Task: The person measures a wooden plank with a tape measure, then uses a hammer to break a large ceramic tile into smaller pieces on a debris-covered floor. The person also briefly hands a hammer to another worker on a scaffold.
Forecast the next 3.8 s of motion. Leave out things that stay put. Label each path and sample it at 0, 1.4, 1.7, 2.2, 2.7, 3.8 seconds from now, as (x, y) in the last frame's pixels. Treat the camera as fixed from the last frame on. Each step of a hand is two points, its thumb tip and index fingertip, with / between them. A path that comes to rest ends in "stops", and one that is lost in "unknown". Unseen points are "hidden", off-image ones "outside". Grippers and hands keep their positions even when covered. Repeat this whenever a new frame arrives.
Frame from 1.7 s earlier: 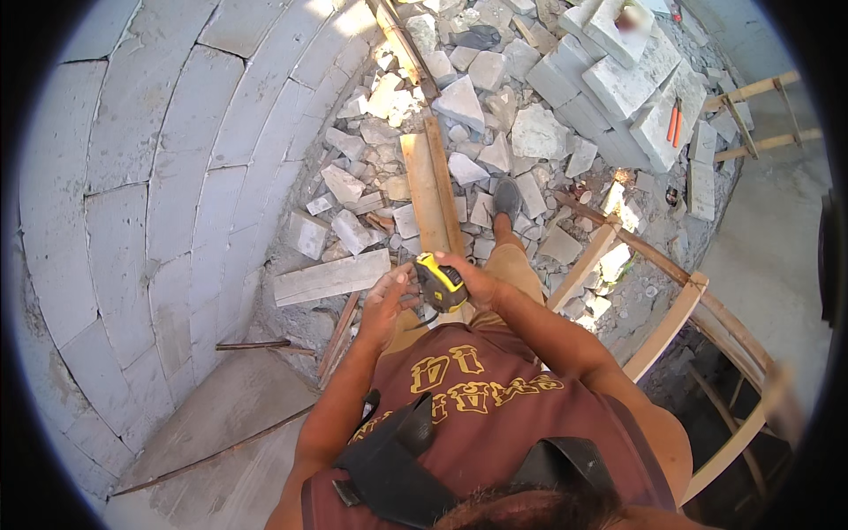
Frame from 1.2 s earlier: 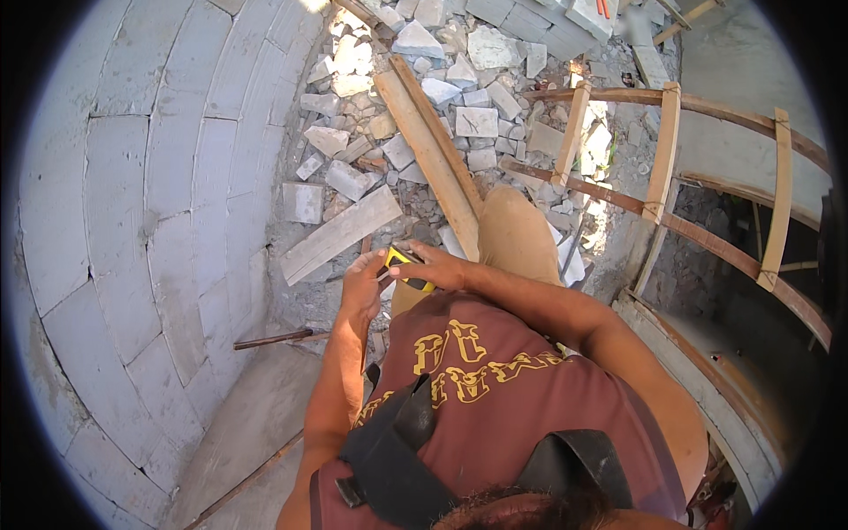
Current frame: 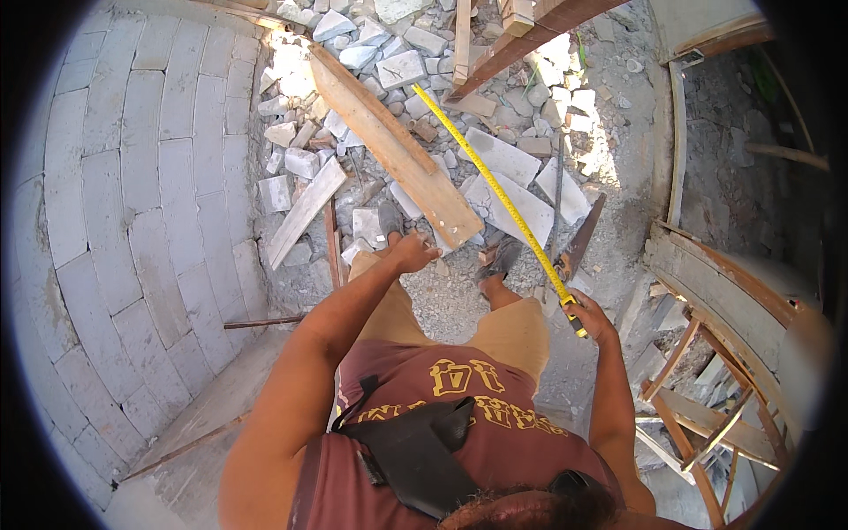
yellow and black tape measure: (575, 318) (503, 208) (492, 211) (483, 215) (489, 212) (424, 147)
left hand: (439, 253)/(429, 242) (440, 162)/(413, 160) (438, 163)/(411, 161) (443, 162)/(415, 159) (437, 157)/(412, 155) (440, 153)/(412, 150)
right hand: (565, 309)/(565, 292) (496, 201)/(497, 189) (484, 204)/(483, 194) (475, 207)/(472, 201) (481, 203)/(480, 196) (410, 135)/(413, 143)

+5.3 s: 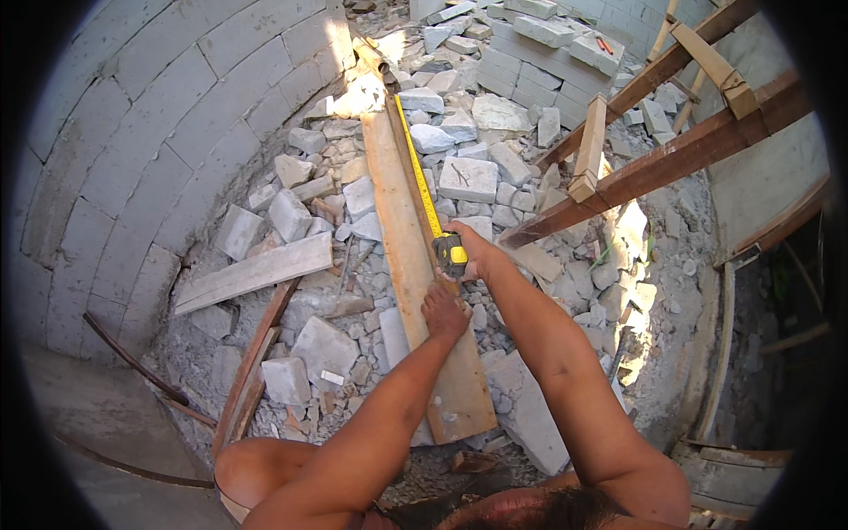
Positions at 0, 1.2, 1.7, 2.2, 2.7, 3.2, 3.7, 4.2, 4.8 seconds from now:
yellow and black tape measure: (450, 253) (512, 478) stops
left hand: (470, 309)/(434, 282) (434, 266)/(428, 263) (445, 277)/(433, 261) (449, 302)/(433, 258) (458, 306)/(433, 262) (457, 301)/(434, 265) (456, 302)/(433, 268) (458, 306)/(435, 271) (460, 307)/(436, 274)
right hand: (443, 225)/(437, 244) (499, 468)/(505, 452) (492, 466)/(503, 446) (493, 468)/(502, 449) (495, 466)/(508, 447) (494, 466)/(505, 445) (495, 467)/(506, 446) (495, 470)/(511, 444) (496, 471)/(515, 444)

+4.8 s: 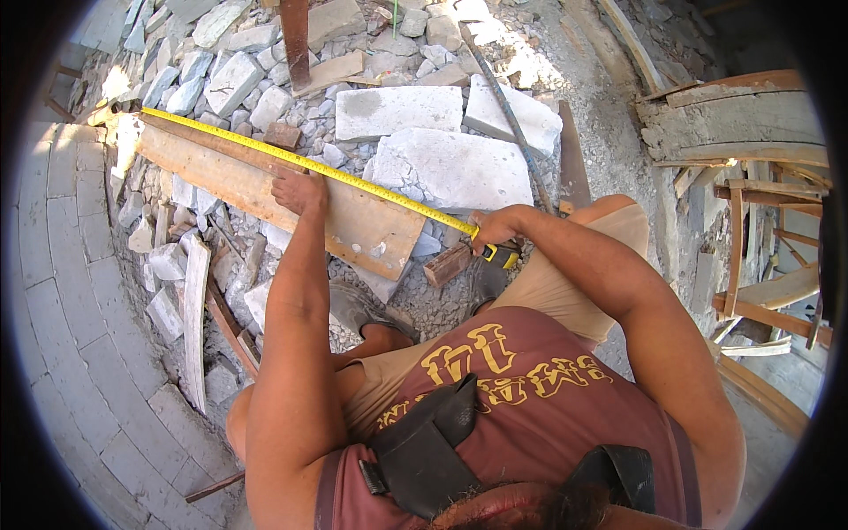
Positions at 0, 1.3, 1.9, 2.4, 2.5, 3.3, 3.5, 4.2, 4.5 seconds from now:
right hand: (476, 255)/(474, 216) (483, 265)/(483, 224) (484, 259)/(482, 220) (484, 259)/(482, 228) stops

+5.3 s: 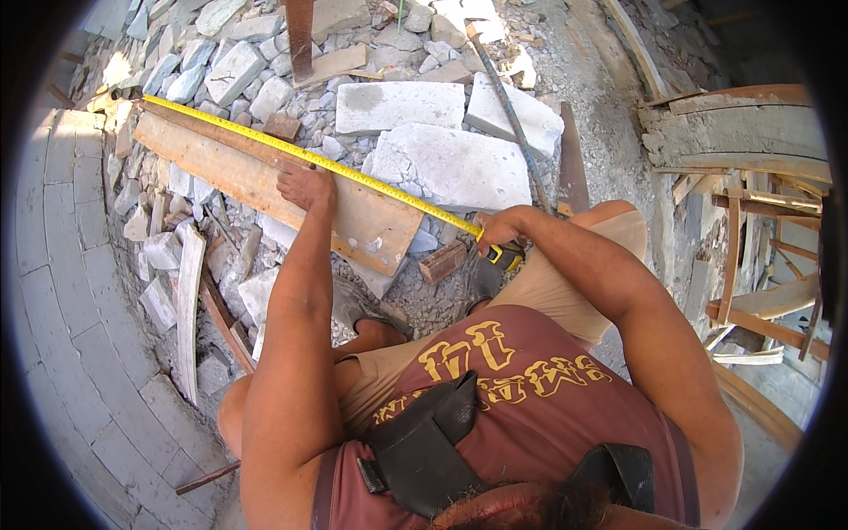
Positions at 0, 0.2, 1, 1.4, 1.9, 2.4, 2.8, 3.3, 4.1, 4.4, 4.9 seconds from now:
yellow and black tape measure: (501, 254) (501, 254) (498, 236) (474, 211) (412, 179) (393, 157) (445, 142) (427, 102) stops
left hand: (319, 163)/(273, 162) (319, 162)/(274, 162) (327, 156)/(284, 158) (317, 159)/(284, 158) (302, 163)/(288, 163) (301, 166)/(286, 167) (299, 166)/(280, 163) (302, 168)/(283, 166) (305, 170)/(274, 155) (303, 172)/(269, 151) (302, 173)/(283, 145)
right hand: (481, 257)/(477, 232) (481, 258)/(478, 230) (486, 237)/(479, 213) (471, 212)/(451, 185) (420, 187)/(397, 154) (397, 177)/(388, 134) (431, 154)/(443, 126) (423, 119)/(436, 85) (330, 124)/(333, 127) (319, 121)/(322, 120) (333, 179)/(337, 179)

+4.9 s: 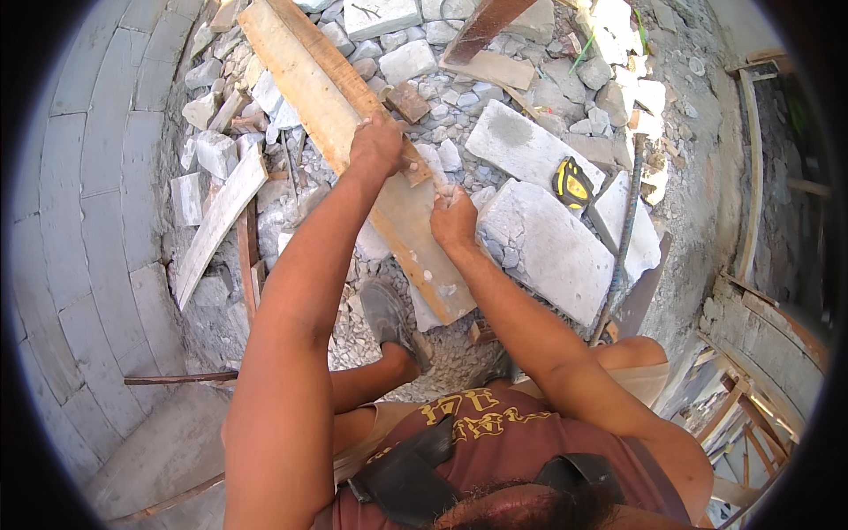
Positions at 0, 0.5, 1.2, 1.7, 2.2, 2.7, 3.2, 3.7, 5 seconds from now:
wide wooden plank with edge batten: (366, 139) (366, 139) (366, 139) (366, 139) (366, 139) (366, 139) (351, 134) (352, 137) (324, 128)
small white stone chip: (445, 192) (442, 186) (440, 183) (438, 211) (421, 222) hidden hidden hidden hidden
left hand: (409, 168)/(402, 124) (408, 167)/(399, 128) (410, 166)/(401, 127) (408, 165)/(400, 126) (412, 165)/(401, 120) (412, 160)/(394, 124) (398, 151)/(387, 131) (377, 74)/(317, 83) (314, 79)/(299, 94)
right hand: (437, 193)/(440, 194) (433, 184)/(439, 184) (430, 185)/(440, 182) (423, 209)/(428, 207) (430, 235)/(428, 220) (554, 183)/(554, 171) (414, 155)/(433, 163) (395, 166)/(432, 150) (381, 210)/(395, 186)

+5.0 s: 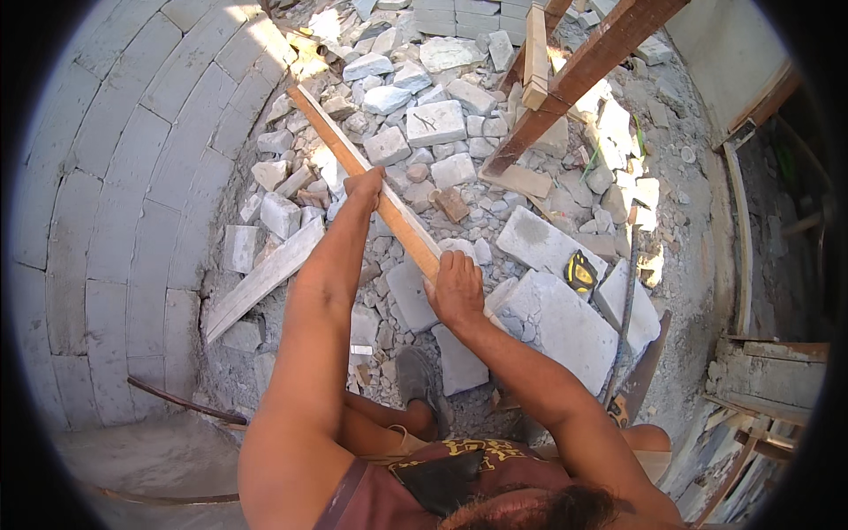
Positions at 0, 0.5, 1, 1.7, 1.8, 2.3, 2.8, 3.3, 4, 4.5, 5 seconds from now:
wide wooden plank with edge batten: (391, 212) (461, 220) (444, 228) (455, 240) (452, 233) (463, 236) (444, 240) (444, 244) (434, 227) (433, 234) (419, 230)
left hand: (381, 172)/(365, 182) (420, 194)/(426, 188) (422, 219)/(434, 211) (419, 225)/(426, 225) (419, 224)/(425, 225) (423, 217)/(428, 223) (398, 210)/(405, 214) (400, 215)/(408, 220) (403, 215)/(399, 228) (400, 216)/(396, 235) (367, 220)/(347, 233)
right hand: (430, 282)/(444, 263) (515, 293)/(516, 272) (507, 318)/(508, 297) (499, 324)/(499, 304) (502, 317)/(504, 299) (529, 283)/(557, 259) (495, 278)/(521, 260) (502, 278)/(519, 262) (570, 291)/(576, 271) (603, 295)/(613, 281) (626, 321)/(632, 311)

